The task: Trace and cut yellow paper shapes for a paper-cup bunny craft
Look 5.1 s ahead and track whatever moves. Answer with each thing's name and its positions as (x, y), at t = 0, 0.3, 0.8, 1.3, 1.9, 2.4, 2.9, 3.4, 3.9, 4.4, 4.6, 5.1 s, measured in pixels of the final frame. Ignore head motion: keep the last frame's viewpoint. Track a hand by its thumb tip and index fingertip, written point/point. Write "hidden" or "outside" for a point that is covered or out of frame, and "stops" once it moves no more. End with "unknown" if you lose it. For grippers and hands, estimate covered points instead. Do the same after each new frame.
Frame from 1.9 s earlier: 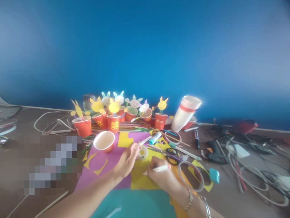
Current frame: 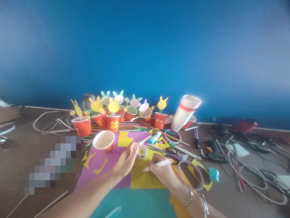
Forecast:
right hand: (147, 162)/(153, 167) (149, 160)/(155, 165) (146, 164)/(152, 167) (145, 165)/(151, 168) (147, 164)/(152, 167) (147, 162)/(152, 166) (148, 165)/(153, 167) (148, 165)/(154, 167) (149, 164)/(154, 166) (146, 163)/(152, 166) (146, 165)/(151, 167) (148, 156)/(154, 164)

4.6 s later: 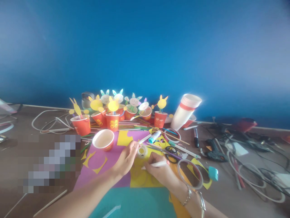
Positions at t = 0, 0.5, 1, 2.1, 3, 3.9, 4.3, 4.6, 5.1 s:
white marker with red end: (156, 165) (159, 161) (154, 167) (152, 167) (151, 168) (151, 166) (167, 153) (165, 155) (160, 174)
right hand: (145, 164)/(151, 166) (148, 155)/(154, 163) (144, 165)/(149, 168) (141, 165)/(146, 168) (140, 166)/(145, 169) (139, 165)/(146, 167) (157, 146)/(160, 155) (154, 151)/(159, 159) (148, 171)/(153, 176)

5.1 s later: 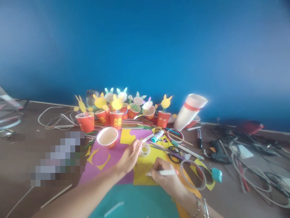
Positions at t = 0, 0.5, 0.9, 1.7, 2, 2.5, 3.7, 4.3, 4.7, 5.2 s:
white marker with red end: (163, 173) (162, 174) (161, 174) (161, 174) (161, 174) (168, 167) (162, 174) (163, 173) (165, 173) (161, 174)
right hand: (151, 170)/(156, 175) (151, 172)/(156, 176) (150, 172)/(156, 175) (149, 172)/(155, 176) (149, 172)/(155, 176) (156, 160)/(161, 169) (151, 172)/(156, 175) (151, 171)/(157, 174) (152, 168)/(159, 174) (149, 172)/(155, 175)

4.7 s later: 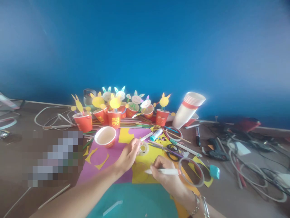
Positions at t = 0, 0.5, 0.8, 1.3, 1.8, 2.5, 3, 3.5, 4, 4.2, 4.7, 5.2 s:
white marker with red end: (163, 171) (159, 172) (159, 173) (158, 173) (158, 173) (162, 170) (161, 171) (159, 172) (157, 173) (160, 169) (160, 172) (159, 173)
right hand: (150, 166)/(157, 172) (148, 170)/(154, 173) (148, 171)/(154, 174) (147, 172)/(153, 175) (146, 171)/(153, 174) (149, 167)/(157, 171) (149, 168)/(155, 172) (148, 170)/(154, 174) (147, 171)/(152, 174) (147, 166)/(154, 171) (147, 171)/(154, 175) (147, 171)/(154, 175)

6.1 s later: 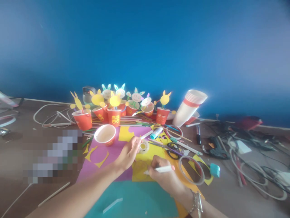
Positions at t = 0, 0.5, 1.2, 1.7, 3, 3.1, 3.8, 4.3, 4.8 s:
white marker with red end: (160, 170) (159, 170) (163, 165) (159, 170) (173, 155) (173, 154) (171, 155) (169, 156) (165, 166)
right hand: (148, 167)/(154, 171) (148, 169)/(154, 172) (150, 161)/(157, 166) (148, 169)/(154, 172) (163, 146)/(164, 155) (162, 146)/(164, 154) (162, 147)/(165, 154) (160, 150)/(164, 155) (152, 163)/(159, 167)

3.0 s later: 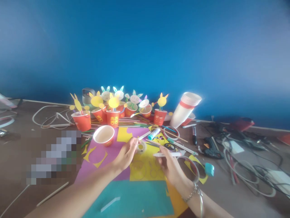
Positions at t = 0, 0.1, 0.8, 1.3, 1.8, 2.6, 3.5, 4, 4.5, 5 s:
white marker with red end: (169, 154) (169, 154) (168, 155) (166, 156) (162, 165) (160, 166) (159, 166) (165, 158) (153, 168) (151, 171)
right hand: (159, 146)/(161, 154) (159, 146)/(161, 154) (158, 147)/(162, 153) (156, 150)/(161, 155) (149, 163)/(155, 166) (150, 164)/(155, 168) (150, 166)/(155, 169) (156, 152)/(161, 161) (142, 164)/(149, 169) (142, 169)/(147, 172)

